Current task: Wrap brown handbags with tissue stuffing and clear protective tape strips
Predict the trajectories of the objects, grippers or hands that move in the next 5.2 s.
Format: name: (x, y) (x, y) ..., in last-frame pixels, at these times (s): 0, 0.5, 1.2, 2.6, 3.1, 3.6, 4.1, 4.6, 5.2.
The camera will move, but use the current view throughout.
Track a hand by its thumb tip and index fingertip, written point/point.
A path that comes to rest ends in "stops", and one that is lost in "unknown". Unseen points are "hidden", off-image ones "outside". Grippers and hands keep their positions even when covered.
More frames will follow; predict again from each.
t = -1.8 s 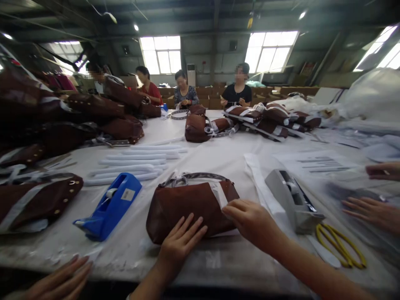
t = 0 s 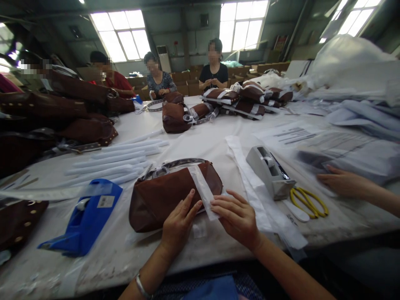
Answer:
brown handbag: (175, 196) (175, 196) (175, 196) (174, 196) (172, 186) (177, 194) stops
right hand: (220, 211)/(212, 211) (216, 229)/(209, 228) (209, 231)/(209, 235) (176, 175)/(175, 167) (179, 170)/(187, 175) (186, 165)/(196, 173) (212, 208)/(202, 197) (218, 236)/(205, 231) (212, 230)/(202, 226)

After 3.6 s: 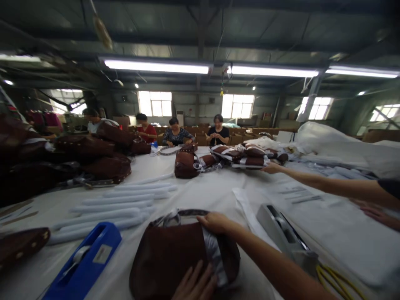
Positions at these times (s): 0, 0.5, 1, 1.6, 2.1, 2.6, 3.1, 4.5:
white tissue strip: (214, 254) (212, 242) (215, 251) (214, 252) (214, 252) (214, 252) (215, 257) (214, 250)
left hand: (209, 292)/(218, 279) (203, 296)/(218, 281) (203, 297)/(220, 282) (204, 296)/(218, 281) (203, 296)/(218, 279) outside/(218, 282) outside/(217, 293) outside/(215, 289)
right hand: (197, 216)/(205, 227) (227, 281)/(215, 262) outside outside outside outside (229, 295)/(221, 284) (220, 271)/(221, 274)

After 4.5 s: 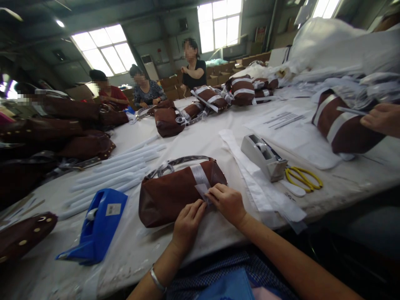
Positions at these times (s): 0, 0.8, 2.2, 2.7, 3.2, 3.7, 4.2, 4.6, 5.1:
piece of clear tape: hidden hidden hidden (299, 178) (247, 196) (206, 188) (206, 191) (207, 190) hidden
left hand: (199, 213)/(205, 204) (196, 209)/(209, 194) unknown
right hand: (207, 193)/(209, 195) (205, 186)/(211, 182) (292, 172)/(287, 173) (299, 178)/(295, 181) (249, 197)/(250, 196) (204, 189)/(209, 184) (200, 183)/(203, 178) (200, 182)/(202, 177) (196, 159)/(194, 156)

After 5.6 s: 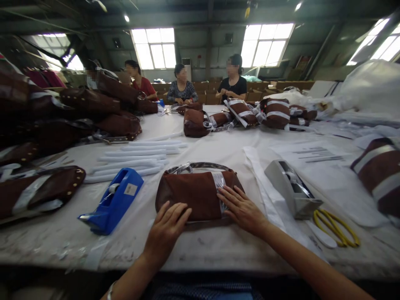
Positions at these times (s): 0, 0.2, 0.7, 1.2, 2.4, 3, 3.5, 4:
brown handbag: (199, 195) (200, 194) (198, 193) (193, 186) (181, 180) (182, 176) (179, 168) (204, 164)
white tissue strip: (221, 190) (221, 192) (220, 191) (211, 179) (202, 157) (199, 156) (192, 148) (226, 152)
white tissue strip: hidden hidden hidden hidden (271, 202) (231, 225) (208, 207) (201, 227)
left hand: (183, 221)/(193, 210) (169, 223)/(183, 215) (171, 222)/(182, 213) (171, 224)/(176, 209) (166, 200)/(162, 184) (162, 197)/(160, 181) (161, 191)/(156, 177) (180, 188)/(184, 179)
right hand: (226, 208)/(217, 193) (230, 214)/(220, 202) (217, 223)/(222, 219) (191, 215)/(192, 199) (274, 199)/(267, 198) (227, 215)/(234, 198) (190, 193)/(184, 180) (184, 209)/(186, 192)

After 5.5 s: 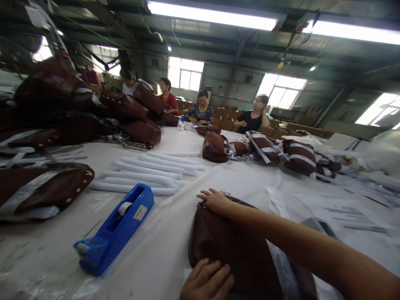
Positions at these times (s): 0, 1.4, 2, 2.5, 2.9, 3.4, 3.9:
white tissue strip: (283, 268) (283, 260) stops
white tissue strip: (205, 203) (218, 230) (236, 248) (221, 254) (219, 243) (217, 251) (218, 249)
left hand: (224, 286)/(233, 278) (226, 294)/(238, 283) (222, 293)/(236, 283) (218, 289)/(221, 277) (211, 285)/(224, 271) (213, 285)/(226, 277) (215, 290)/(226, 273)
right hand: (205, 207)/(204, 210) (227, 251)/(229, 236) (248, 256)/(239, 257) (236, 298)/(226, 299) outside outside outside

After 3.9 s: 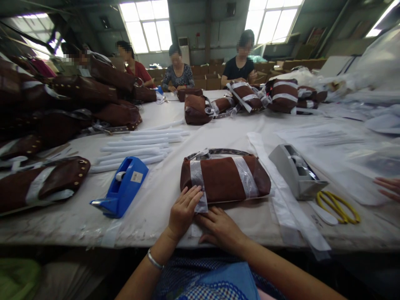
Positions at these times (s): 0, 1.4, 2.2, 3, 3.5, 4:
left hand: (196, 203)/(203, 193) (195, 205)/(203, 199) (193, 208)/(200, 201) (196, 201)/(193, 188) stops

